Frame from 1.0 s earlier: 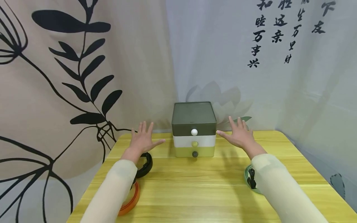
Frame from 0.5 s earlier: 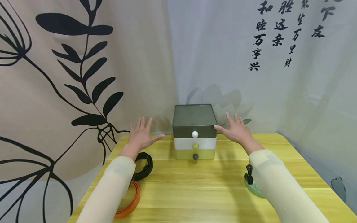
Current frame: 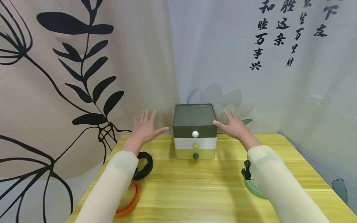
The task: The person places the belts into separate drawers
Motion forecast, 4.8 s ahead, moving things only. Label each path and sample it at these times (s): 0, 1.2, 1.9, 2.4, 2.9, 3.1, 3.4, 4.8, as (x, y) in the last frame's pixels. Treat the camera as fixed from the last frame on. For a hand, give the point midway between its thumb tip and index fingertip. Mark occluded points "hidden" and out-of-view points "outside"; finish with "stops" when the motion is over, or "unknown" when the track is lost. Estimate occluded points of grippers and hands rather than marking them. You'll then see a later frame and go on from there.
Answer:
left hand: (158, 119) (170, 109) (177, 114) (181, 119) (184, 125) (185, 127) (188, 130) (193, 134)

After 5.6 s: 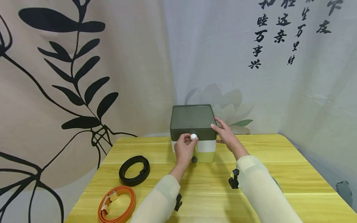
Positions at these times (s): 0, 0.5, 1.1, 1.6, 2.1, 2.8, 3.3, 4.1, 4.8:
dark green drawer with white knob: (194, 134) (193, 135) (193, 137) (194, 139) (194, 141) (195, 144) (195, 145) (195, 148) (195, 148)
left hand: (191, 137) (191, 137) (191, 140) (191, 143) (192, 146) (192, 152) (192, 154) (193, 158) (193, 158)

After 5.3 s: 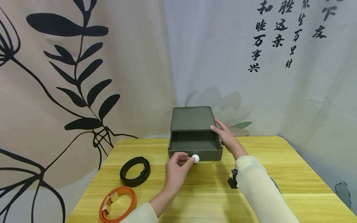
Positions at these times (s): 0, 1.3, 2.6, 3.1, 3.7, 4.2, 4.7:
left hand: (189, 157) (155, 135) (129, 148) (124, 157) (122, 165) (121, 169) (123, 173)

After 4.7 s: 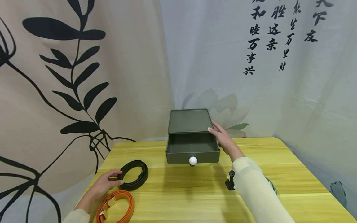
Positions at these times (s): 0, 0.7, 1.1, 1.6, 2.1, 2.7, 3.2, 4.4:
coiled black belt: (133, 175) (133, 175) (133, 174) (134, 174) (134, 171) (133, 166) (133, 154) (145, 135)
left hand: (120, 177) (121, 181) (121, 182) (123, 182) (123, 179) (122, 174) (121, 163) (130, 143)

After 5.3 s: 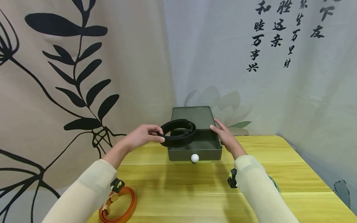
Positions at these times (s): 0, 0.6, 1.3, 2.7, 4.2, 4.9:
coiled black belt: (177, 133) (188, 138) (194, 141) stops
left hand: (160, 138) (171, 141) (177, 142) (183, 140) (182, 131) (182, 139)

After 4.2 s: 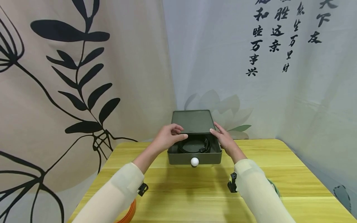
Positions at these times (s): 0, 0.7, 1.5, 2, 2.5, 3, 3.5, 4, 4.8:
left hand: (182, 134) (182, 141) (184, 151) (186, 156) (186, 159) (189, 162) (190, 162) (191, 162) (192, 158)

